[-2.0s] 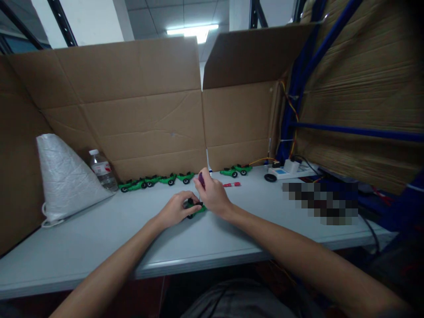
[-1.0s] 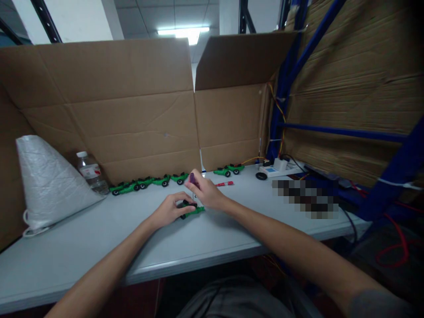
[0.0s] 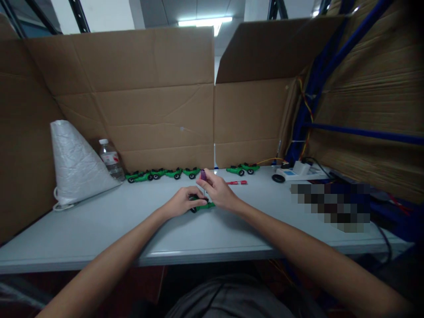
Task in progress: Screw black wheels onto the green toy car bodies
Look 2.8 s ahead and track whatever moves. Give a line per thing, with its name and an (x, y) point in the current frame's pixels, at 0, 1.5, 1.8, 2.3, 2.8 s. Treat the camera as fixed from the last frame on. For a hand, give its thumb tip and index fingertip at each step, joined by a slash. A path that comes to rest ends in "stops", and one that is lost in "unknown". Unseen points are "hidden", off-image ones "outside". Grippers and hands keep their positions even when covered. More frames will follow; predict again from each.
right hand: (197, 181)/(202, 185) (201, 178)/(201, 181) (206, 173)/(203, 185) (202, 180)/(202, 175) (199, 189)/(197, 179)

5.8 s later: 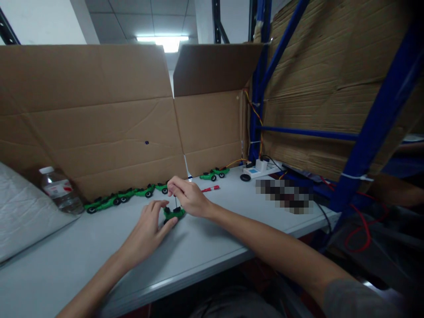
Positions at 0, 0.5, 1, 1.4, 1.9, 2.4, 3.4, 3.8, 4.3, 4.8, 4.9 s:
green toy vehicle body: (173, 215) (176, 218) (174, 221) (172, 221) (172, 221) (171, 222) (160, 211) (150, 200) (149, 203) stops
purple-handled screwdriver: (175, 193) (172, 197) (174, 199) (175, 196) (171, 198) (171, 198) (179, 198) (180, 199) stops
small black toy part: (177, 209) (177, 213) (177, 216) (176, 217) (176, 217) (175, 219) (167, 210) (157, 202) hidden hidden hidden
left hand: (174, 220)/(171, 209) (181, 217)/(177, 216) (180, 221)/(177, 218) (179, 221)/(176, 216) (178, 222)/(175, 218) (178, 223)/(175, 218) (172, 214)/(157, 199) (161, 202)/(148, 193) (161, 203)/(156, 197) stops
right hand: (170, 187)/(168, 193) (165, 177)/(172, 189) (159, 179)/(176, 187) (161, 187)/(177, 194) (165, 195)/(174, 198) (171, 200)/(172, 197) (174, 198)/(183, 200) (177, 197)/(181, 205) (180, 198)/(183, 206) (182, 205)/(184, 209) (178, 201)/(182, 207)

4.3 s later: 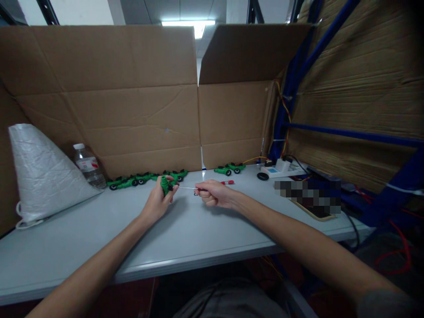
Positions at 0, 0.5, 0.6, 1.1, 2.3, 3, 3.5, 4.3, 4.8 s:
green toy vehicle body: (166, 185) (166, 186) (165, 185) (165, 187) (171, 189) (170, 187) (171, 188) (175, 194) (179, 199)
purple-handled screwdriver: (197, 189) (195, 190) (197, 187) (194, 188) (198, 189) (198, 188) (199, 187) (198, 183) (185, 180)
left hand: (177, 187)/(172, 182) (178, 185)/(174, 182) (179, 185)/(174, 181) (179, 186)/(175, 183) (184, 193)/(179, 176) (182, 189)/(176, 172) (184, 192)/(175, 174) (188, 198)/(175, 186) (189, 198)/(184, 193)
right hand: (195, 186)/(198, 193) (197, 192)/(198, 196) (194, 188)/(197, 194) (194, 184)/(192, 188) (195, 186)/(202, 196) (196, 183)/(199, 193) (197, 181)/(199, 187) (192, 183)/(194, 179) (181, 180)/(180, 179)

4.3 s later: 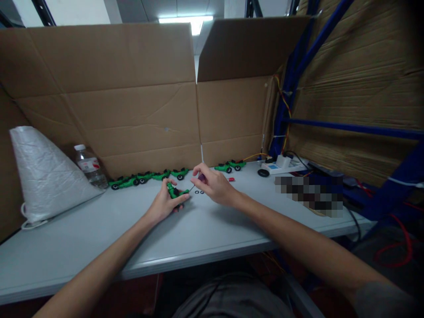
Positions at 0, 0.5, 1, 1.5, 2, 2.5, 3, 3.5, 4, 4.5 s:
green toy vehicle body: (176, 193) (180, 197) (184, 200) (183, 199) (183, 201) (188, 206) stops
purple-handled screwdriver: (198, 181) (185, 178) (185, 179) (188, 181) (191, 180) (189, 179) stops
small black toy part: (182, 193) hidden hidden hidden hidden (192, 200) stops
left hand: (189, 196)/(176, 185) (190, 196)/(184, 192) (191, 200)/(189, 198) stops
right hand: (193, 181)/(194, 177) (181, 179)/(180, 177) (185, 180)/(178, 170) (190, 181)/(182, 174) (185, 183)/(188, 175) (189, 173)/(185, 169) (187, 178)/(185, 173) (188, 176)/(184, 172) (187, 177)/(182, 169) (188, 175)/(183, 164)

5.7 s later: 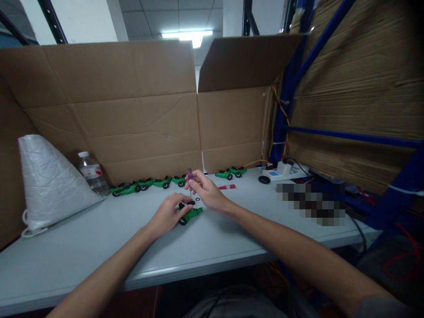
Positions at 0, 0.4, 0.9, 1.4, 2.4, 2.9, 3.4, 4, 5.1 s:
purple-handled screwdriver: (191, 181) (201, 172) (198, 186) (197, 190) (202, 178) (202, 177) (198, 180) (196, 182) (195, 183)
small black toy part: (191, 203) (189, 200) (186, 195) (182, 195) (195, 199) (196, 200) (195, 200) (194, 198) (192, 197)
left hand: (191, 207)/(192, 205) (189, 199)/(190, 204) (194, 189)/(191, 201) (194, 195)/(192, 195) (197, 202)/(195, 200) (199, 204)/(197, 201) (199, 205)/(195, 201) (197, 202)/(194, 200) (195, 201)/(192, 199)
right hand: (189, 182)/(188, 180) (201, 172)/(198, 170) (192, 193)/(196, 194) (195, 195)/(198, 196) (197, 178)/(199, 181) (198, 177)/(198, 171) (197, 180)/(195, 167) (195, 183)/(190, 172) (196, 184)/(189, 175)

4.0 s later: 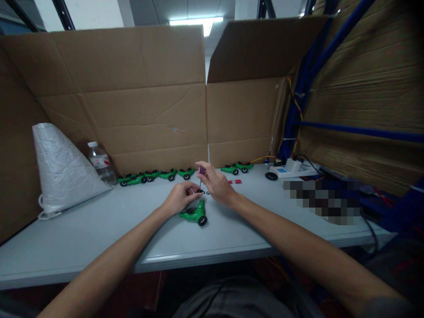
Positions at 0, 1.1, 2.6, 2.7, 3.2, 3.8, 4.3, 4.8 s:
purple-handled screwdriver: (202, 174) (201, 176) (202, 173) (202, 173) (204, 177) (207, 174) (212, 180) (212, 184)
small black toy part: (199, 191) (197, 190) (195, 188) (195, 188) (188, 191) stops
left hand: (202, 195)/(199, 192) (200, 193)/(197, 191) (198, 191)/(198, 189) (197, 190)/(197, 190) (194, 192)/(195, 192) stops
right hand: (202, 176)/(197, 164) (202, 176)/(195, 167) (203, 174)/(198, 166) (203, 175)/(197, 167) (200, 176)/(198, 166) (204, 175)/(202, 171) (209, 182)/(209, 179) (212, 186)/(211, 184)

